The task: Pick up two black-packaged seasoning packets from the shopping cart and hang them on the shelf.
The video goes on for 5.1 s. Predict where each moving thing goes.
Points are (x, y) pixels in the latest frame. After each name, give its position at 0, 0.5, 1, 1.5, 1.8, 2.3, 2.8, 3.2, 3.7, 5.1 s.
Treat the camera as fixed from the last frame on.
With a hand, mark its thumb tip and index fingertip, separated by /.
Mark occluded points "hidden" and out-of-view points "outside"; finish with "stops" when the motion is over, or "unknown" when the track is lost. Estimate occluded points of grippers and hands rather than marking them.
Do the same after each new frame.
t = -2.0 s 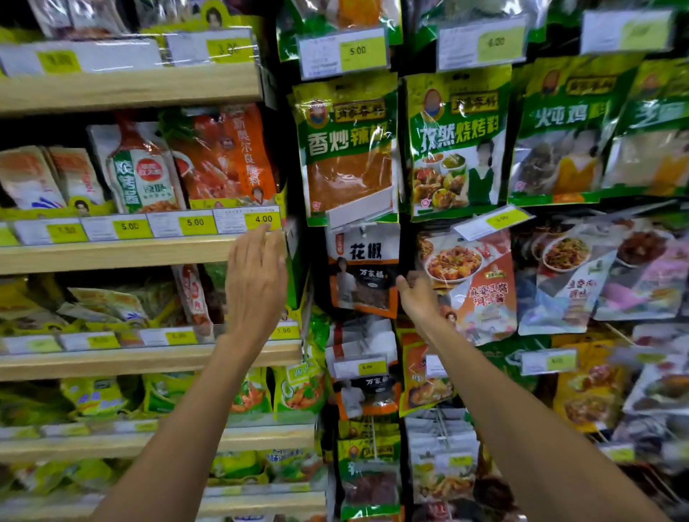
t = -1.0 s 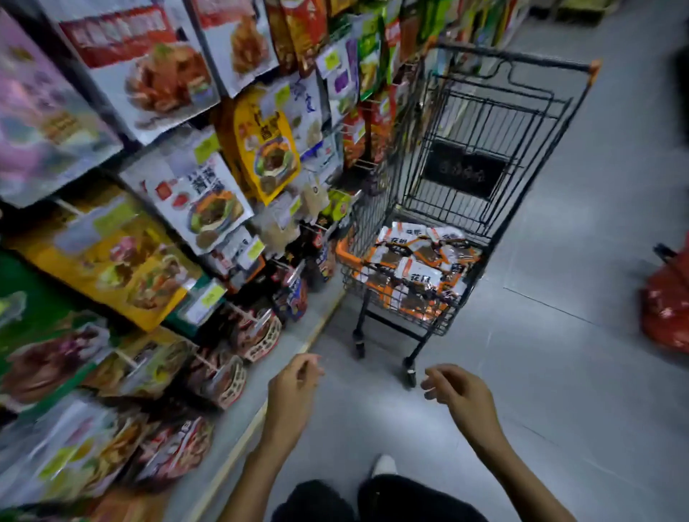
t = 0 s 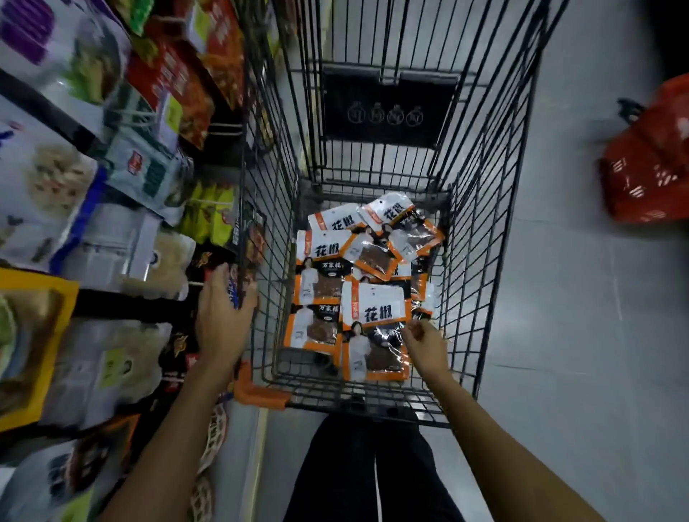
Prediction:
black, white and orange peppercorn packet: (375, 332) (374, 329) (414, 312) (417, 325) (418, 327) (416, 317) (403, 335) outside hidden hidden
black, white and orange peppercorn packet: hidden hidden (361, 323) (365, 327) (371, 329) (350, 307) (262, 349) hidden hidden hidden
left hand: (253, 282)/(226, 264) (250, 276)/(237, 264) (277, 274)/(277, 258) (363, 322)/(339, 314) (369, 325)/(353, 323) (343, 305)/(339, 297) (242, 336)/(237, 348) outside unknown
right hand: (401, 328)/(403, 327) (380, 338)/(402, 335) (415, 321)/(424, 314) (416, 329)/(423, 328) (418, 331)/(425, 330) (415, 322)/(423, 320) (413, 335)/(406, 327) outside unknown

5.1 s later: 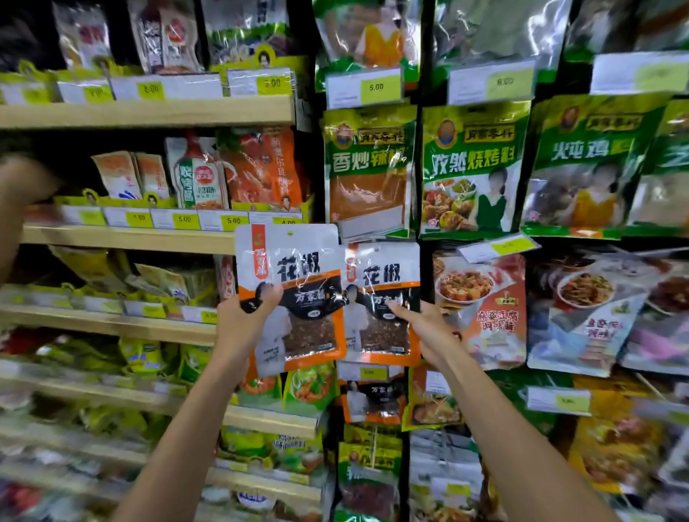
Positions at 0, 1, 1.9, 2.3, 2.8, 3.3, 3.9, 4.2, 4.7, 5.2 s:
black, white and orange peppercorn packet: (382, 303) (388, 274) hidden hidden hidden hidden hidden hidden hidden hidden
black, white and orange peppercorn packet: (291, 296) (320, 318) (374, 294) (380, 297) (377, 290) (380, 284) (408, 299) hidden hidden hidden
left hand: (279, 283)/(267, 307) (309, 311)/(297, 332) (293, 247)/(291, 234) (293, 249)/(289, 233) (292, 250)/(289, 233) (299, 267)/(295, 243) outside outside outside outside
right hand: (385, 298)/(394, 287) (378, 314)/(378, 312) (388, 289)/(387, 290) (393, 292)/(395, 294) (390, 280)/(405, 281) (402, 296)/(418, 296) outside outside unknown

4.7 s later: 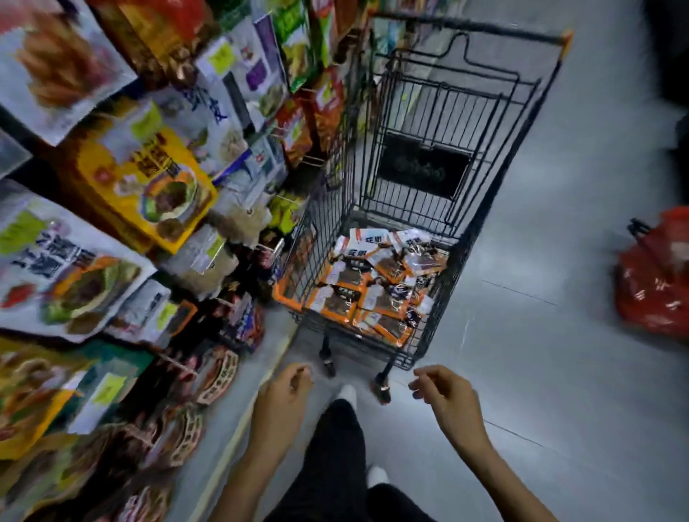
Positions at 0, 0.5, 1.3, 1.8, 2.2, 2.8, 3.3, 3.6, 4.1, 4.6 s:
black, white and orange peppercorn packet: (350, 266) (350, 266) (349, 259) (377, 266) (397, 274) (405, 282) (401, 279) (399, 257) (373, 205) (6, 291)
black, white and orange peppercorn packet: (333, 302) (333, 302) (333, 302) (333, 302) (342, 297) (345, 304) (342, 298) (335, 276) (266, 233) outside
left hand: (304, 373)/(312, 374) (297, 227)/(290, 217) (306, 221)/(308, 224) (320, 226)/(323, 219) (335, 283)/(324, 275) (342, 297)/(325, 285) (345, 291)/(339, 289) (338, 262)/(324, 263) (266, 223)/(249, 228) outside
right hand: (421, 379)/(411, 381) (399, 274)/(393, 277) (350, 265)/(355, 271) (383, 281)/(384, 274) (401, 284)/(406, 290) (403, 291)/(407, 291) (400, 288)/(405, 290) (399, 267)/(405, 269) (380, 219)/(386, 220) (78, 305)/(92, 292)

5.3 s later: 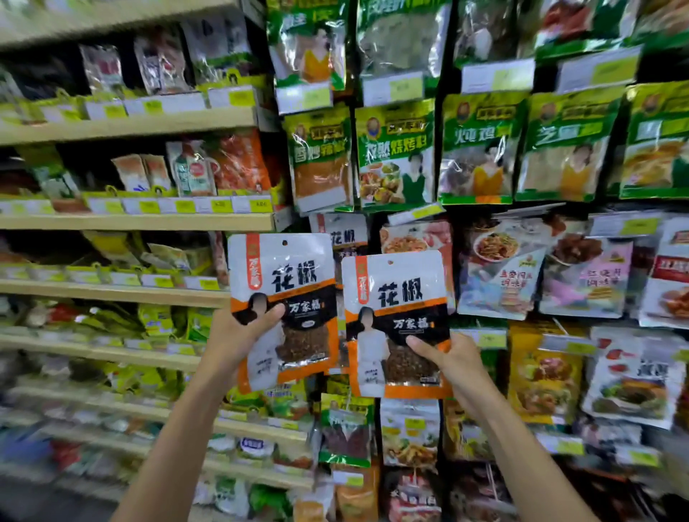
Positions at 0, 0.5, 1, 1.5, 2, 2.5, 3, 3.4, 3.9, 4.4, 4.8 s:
black, white and orange peppercorn packet: (397, 324) (334, 274) (330, 263) (339, 256) (318, 214) (318, 214) hidden hidden hidden hidden hidden
black, white and orange peppercorn packet: (285, 309) (241, 274) (252, 265) (257, 258) (302, 273) (334, 272) (336, 264) (341, 256) (343, 249) (343, 249) hidden
left hand: (284, 307)/(274, 301) (240, 271)/(219, 284) (249, 262)/(242, 254) (252, 256)/(249, 245) (295, 272)/(292, 263) (253, 216)/(253, 209) (256, 221)/(255, 214) (257, 223)/(256, 212) (256, 226)/(255, 211) (394, 370)/(403, 382) outside
right hand: (407, 337)/(408, 323) (340, 280)/(348, 274) (335, 268)/(347, 257) (344, 256)/(365, 254) (315, 266)/(319, 265) (343, 266)/(344, 270) (342, 257)/(345, 258) (346, 247)/(355, 257) (355, 261)/(370, 262) (462, 438)/(449, 442) outside

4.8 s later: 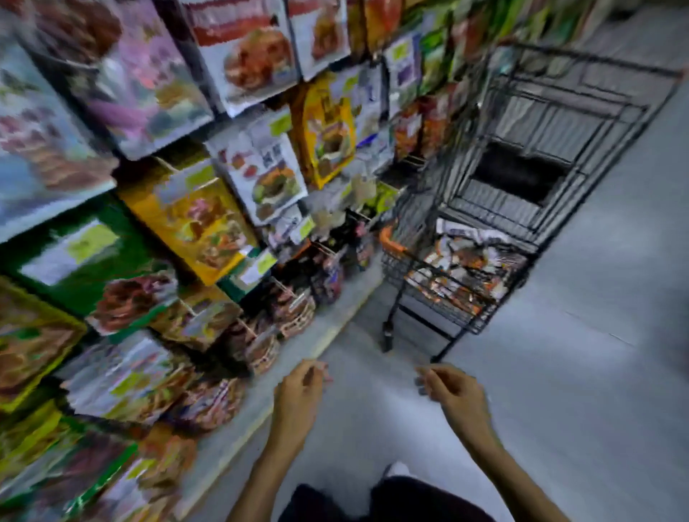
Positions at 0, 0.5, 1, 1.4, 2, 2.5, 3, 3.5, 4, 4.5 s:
black, white and orange peppercorn packet: hidden (468, 278) (468, 278) (466, 276) (492, 263) (493, 260) (495, 251) (509, 201) (499, 138) (329, 143)
black, white and orange peppercorn packet: hidden (465, 250) (465, 250) (465, 250) (465, 250) (464, 251) (459, 241) (454, 190) (416, 135) (169, 199)
left hand: (317, 370)/(329, 372) (408, 233)/(410, 235) (419, 188)/(408, 179) (412, 191)/(409, 187) (436, 185)/(437, 182) (467, 245)/(458, 232) (459, 245)/(447, 239) (453, 194)/(442, 193) (411, 142)/(397, 149) (184, 211)/(128, 216)
right hand: (425, 371)/(415, 378) (508, 282)/(502, 276) (488, 257)/(490, 263) (469, 277)/(489, 283) (488, 270)/(492, 271) (489, 268)/(492, 269) (492, 259)/(494, 262) (504, 215)/(506, 221) (499, 155)/(502, 165) (347, 161)/(354, 160)

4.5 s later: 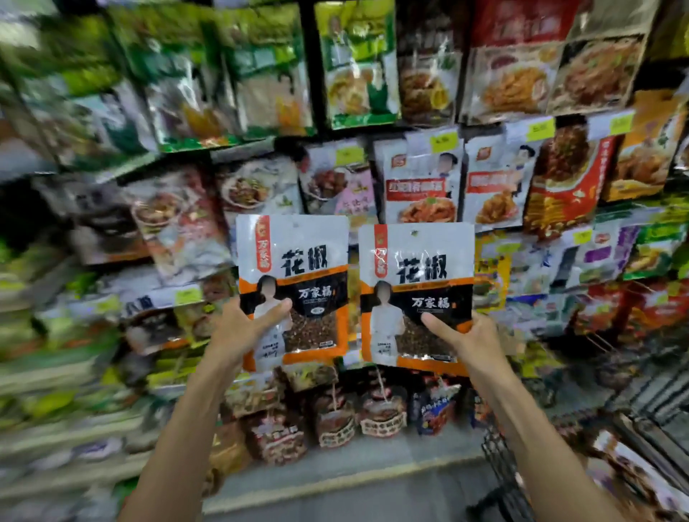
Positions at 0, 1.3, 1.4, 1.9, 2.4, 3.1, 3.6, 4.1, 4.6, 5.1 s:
black, white and orange peppercorn packet: (416, 297) (73, 246) (77, 242) (80, 239) (109, 226) (33, 183) (33, 183) hidden hidden hidden
black, white and orange peppercorn packet: (294, 290) outside outside outside outside outside (48, 247) (57, 237) (88, 224) (89, 220)
left hand: (293, 299)/(279, 286) outside outside outside outside (2, 266)/outside outside outside outside outside
right hand: (421, 315)/(428, 317) (51, 246)/(91, 236) (59, 243)/(94, 236) (72, 242)/(87, 236) (94, 217)/(132, 224) (16, 254)/(37, 250) (69, 240)/(84, 237) (83, 230)/(87, 233) (105, 216)/(120, 216) (103, 247)/(117, 240)

